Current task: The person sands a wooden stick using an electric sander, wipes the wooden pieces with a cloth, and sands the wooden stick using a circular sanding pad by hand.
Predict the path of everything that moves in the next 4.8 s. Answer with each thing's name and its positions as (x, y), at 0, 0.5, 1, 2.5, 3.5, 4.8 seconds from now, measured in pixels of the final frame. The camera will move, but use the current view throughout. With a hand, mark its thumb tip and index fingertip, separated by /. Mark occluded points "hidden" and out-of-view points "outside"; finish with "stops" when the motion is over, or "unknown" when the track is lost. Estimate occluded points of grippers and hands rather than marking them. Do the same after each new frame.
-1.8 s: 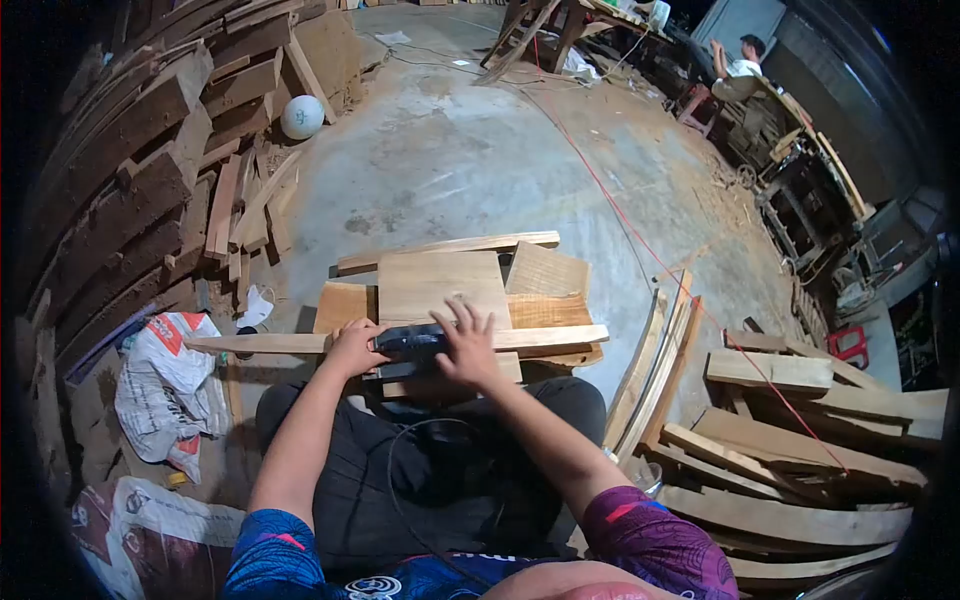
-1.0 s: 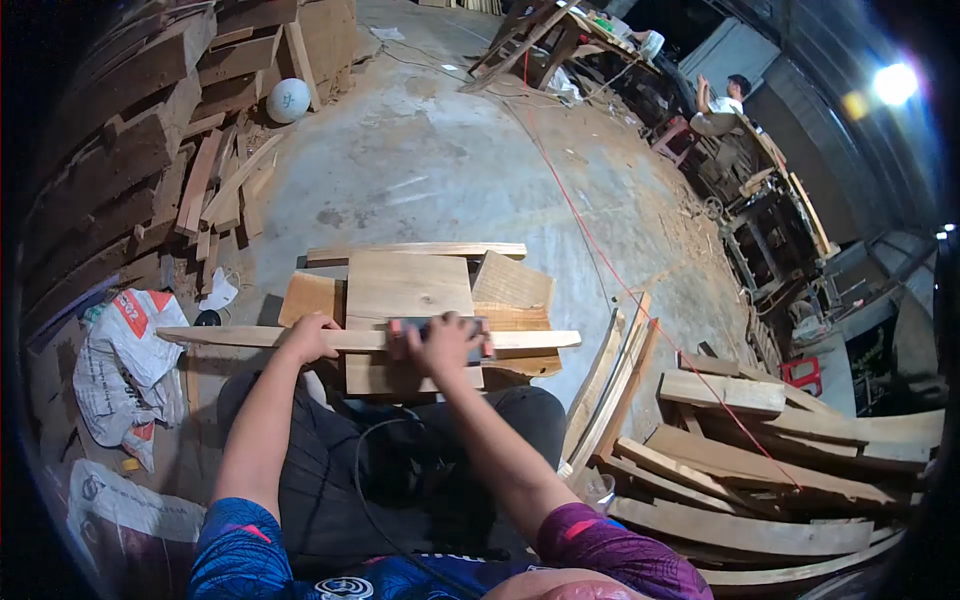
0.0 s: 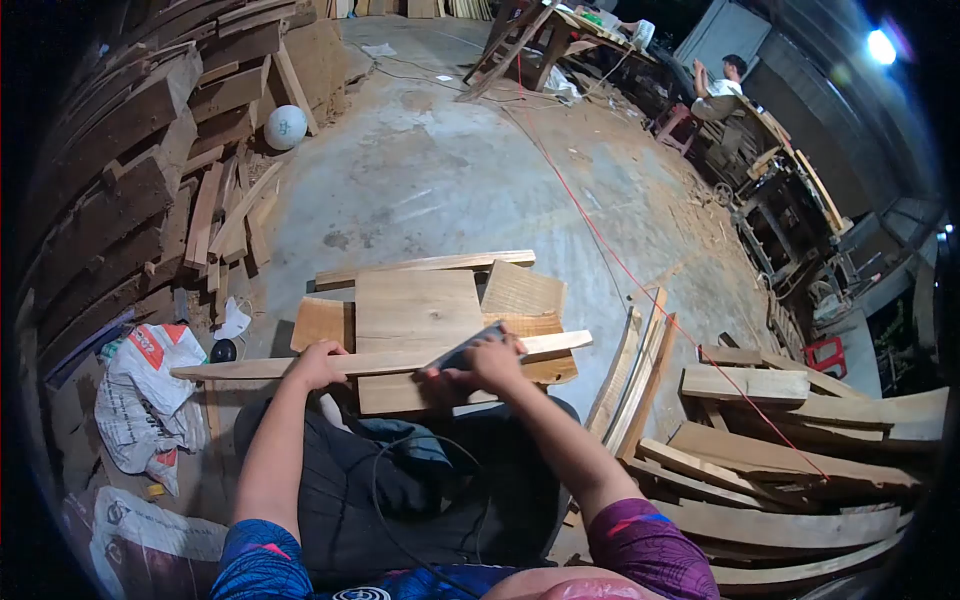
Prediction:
black hand sander with orange clamps: (471, 357) (488, 347) (522, 352) (472, 336) (470, 332) (514, 297)
right hand: (448, 371)/(472, 359) (463, 352)/(490, 346) (500, 346)/(529, 347) (453, 347)/(478, 337) (449, 328)/(478, 325) (486, 310)/(516, 309)

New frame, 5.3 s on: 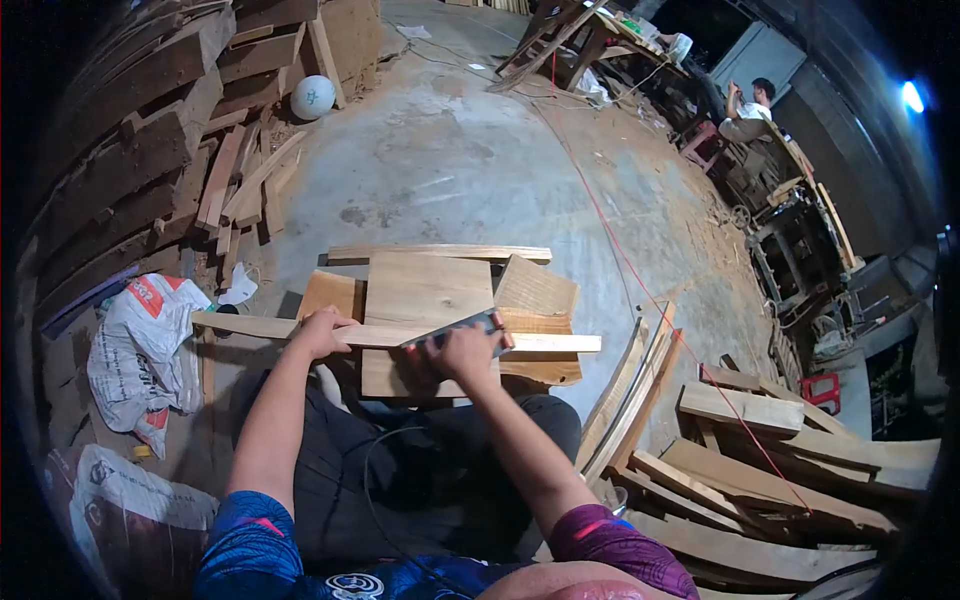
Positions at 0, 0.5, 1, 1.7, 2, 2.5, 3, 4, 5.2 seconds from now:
black hand sander with orange clamps: (458, 339) (499, 333) (579, 341) (526, 337) (419, 333) (337, 329) (253, 310) (300, 316) (239, 326)
long tapered wooden stick: (396, 337) (398, 337) (403, 337) (384, 333) (368, 333) (394, 336) stops
left hand: (349, 355)/(359, 325) (347, 350)/(356, 324) (345, 348)/(357, 320) (348, 348)/(358, 323) (354, 366)/(349, 291) (392, 333)/(371, 323) (269, 310)/(251, 304) (322, 327)/(305, 314) (254, 342)/(235, 327)
right hand: (431, 342)/(452, 342) (477, 315)/(495, 326) (572, 320)/(586, 333) (523, 312)/(537, 323) (400, 304)/(419, 301) (433, 342)/(445, 316) (431, 345)/(448, 314) (425, 354)/(447, 315) (428, 357)/(451, 317)

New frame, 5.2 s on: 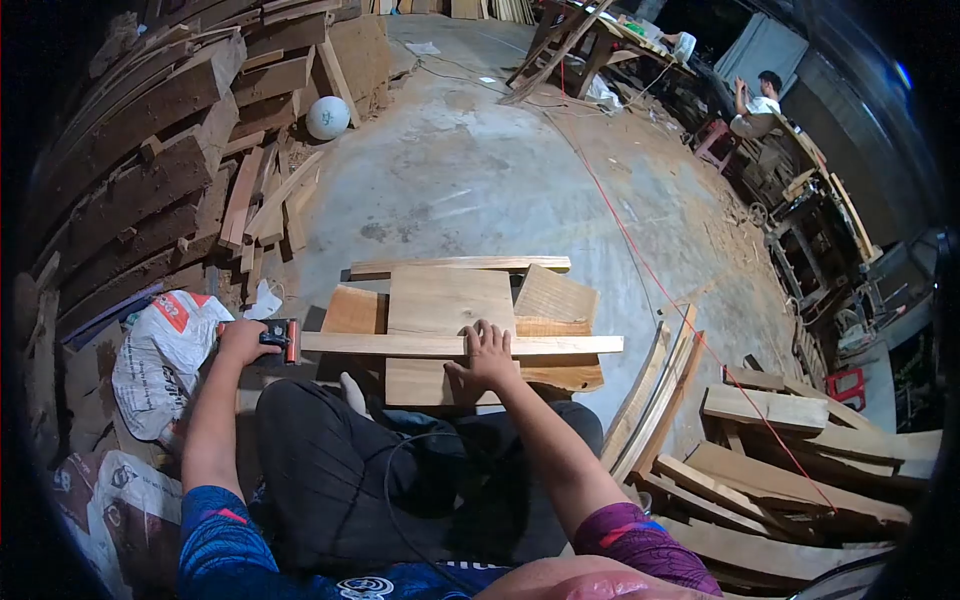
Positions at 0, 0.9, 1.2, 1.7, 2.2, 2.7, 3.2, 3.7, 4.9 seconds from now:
black hand sander with orange clamps: (264, 339) (265, 331) (386, 331) (254, 335) (339, 326) (367, 335) (218, 338) (380, 344) (270, 333)
long tapered wooden stick: (420, 345) (409, 346) (408, 346) (405, 344) (402, 343) (394, 346) (398, 345) (393, 346) (427, 357)
left hand: (279, 353)/(260, 340) (276, 343)/(262, 327) (414, 353)/(399, 332) (267, 346)/(251, 336) (359, 343)/(347, 324) (392, 352)/(380, 335) (230, 341)/(217, 339) (413, 358)/(395, 344) (282, 339)/(264, 326)

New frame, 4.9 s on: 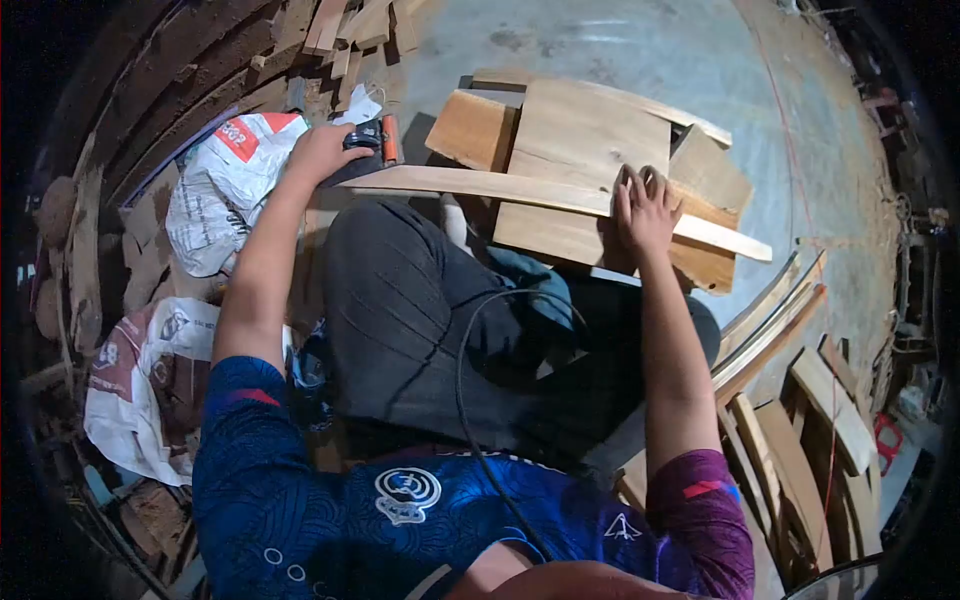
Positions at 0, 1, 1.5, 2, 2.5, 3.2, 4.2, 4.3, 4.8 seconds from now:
black hand sander with orange clamps: (357, 144) (368, 163) (592, 190) (609, 203) (701, 219) stops
long tapered wooden stick: (555, 195) (570, 195) stops
left hand: (371, 152)/(350, 137) (390, 168)/(369, 158) (637, 230)/(637, 177) (510, 207)/(516, 176) stops
right hand: (619, 190)/(631, 167) (619, 188)/(639, 162) (641, 176)/(662, 159) (587, 191)/(608, 163) (680, 210)/(701, 206) stops

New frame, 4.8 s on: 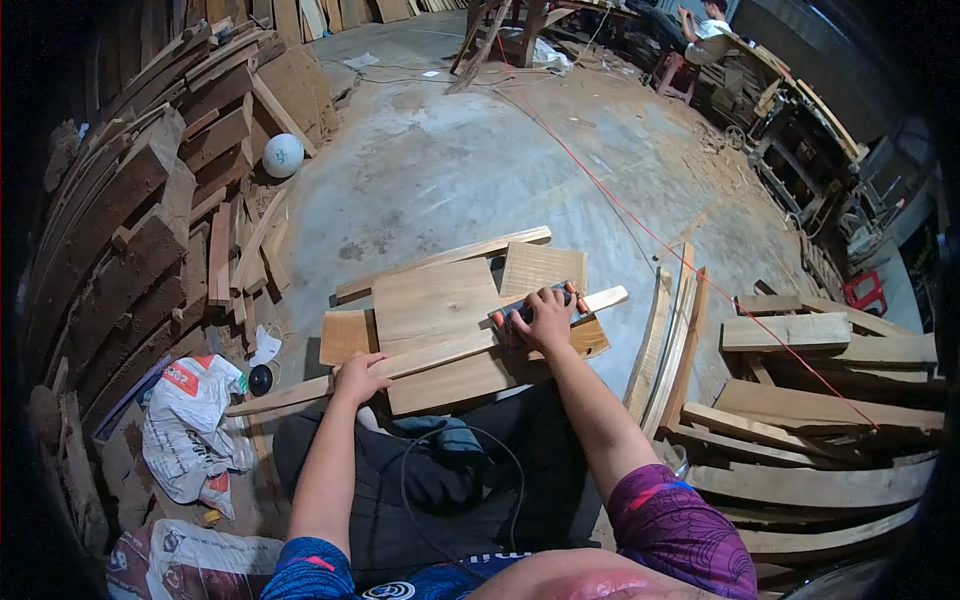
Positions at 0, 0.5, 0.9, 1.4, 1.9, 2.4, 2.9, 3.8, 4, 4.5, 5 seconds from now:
black hand sander with orange clamps: (537, 310) (537, 309) (537, 309) (534, 311) (466, 338) (585, 308) (645, 419) hidden hidden hidden hidden
long tapered wooden stick: (437, 354) (436, 354) (437, 355) (437, 354) (430, 356) (440, 349) (411, 358) (391, 362) stops
left hand: (390, 385)/(385, 358) (390, 386)/(385, 357) (390, 386)/(385, 357) (391, 385)/(386, 358) (392, 385)/(386, 358) (390, 379)/(386, 354) (397, 380)/(387, 347) (316, 544)/(292, 527) (310, 536)/(285, 513) (296, 465)/(271, 451) (277, 390)/(271, 374)
right hand: (513, 314)/(528, 303) (514, 313)/(530, 304) (514, 313)/(529, 303) (512, 315)/(528, 302) (433, 352)/(447, 336) (566, 300)/(581, 290) (650, 386)/(641, 375) (614, 361)/(613, 364) (614, 338)/(616, 337) (582, 354)/(588, 350) (578, 356)/(585, 357)

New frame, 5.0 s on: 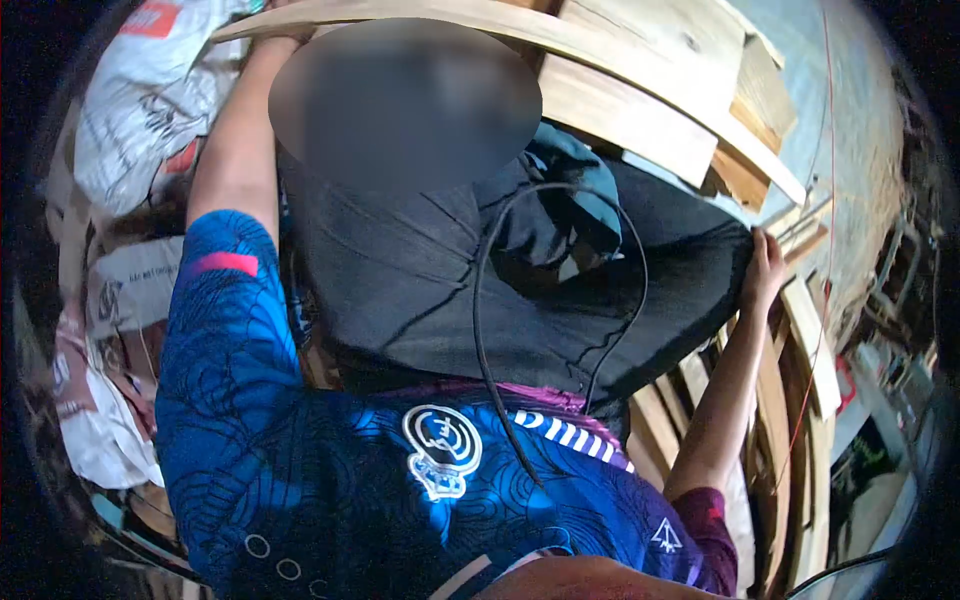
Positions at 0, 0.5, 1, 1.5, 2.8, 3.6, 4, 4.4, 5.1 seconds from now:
long tapered wooden stick: (578, 45) (578, 45) (578, 45) (578, 45) (661, 82) (621, 73) (597, 57) (581, 48) (560, 34)
teal cloth: (578, 180) (605, 197) (638, 219) (766, 199) (804, 195) (780, 162) (723, 101) (654, 40) (635, 91)
round black and yellow sanding pad: hidden hidden (195, 141) (580, 171) (529, 146) (529, 146) (529, 146) (529, 146) hidden
left hand: (315, 12)/outside (345, 92)/(333, 64) (203, 122)/(195, 104) (638, 161)/(639, 128) (615, 75)/(627, 36) (615, 77)/(624, 37) (615, 76)/(620, 32) (627, 55)/(628, 0) (646, 100)/(653, 59)
right hand: (761, 232)/(756, 230) (601, 184)/(619, 165) (674, 195)/(674, 163) (793, 196)/(795, 201) (797, 190)/(810, 178) (752, 164)/(770, 144) (677, 121)/(715, 95) (561, 86)/(626, 41) (626, 106)/(674, 68)

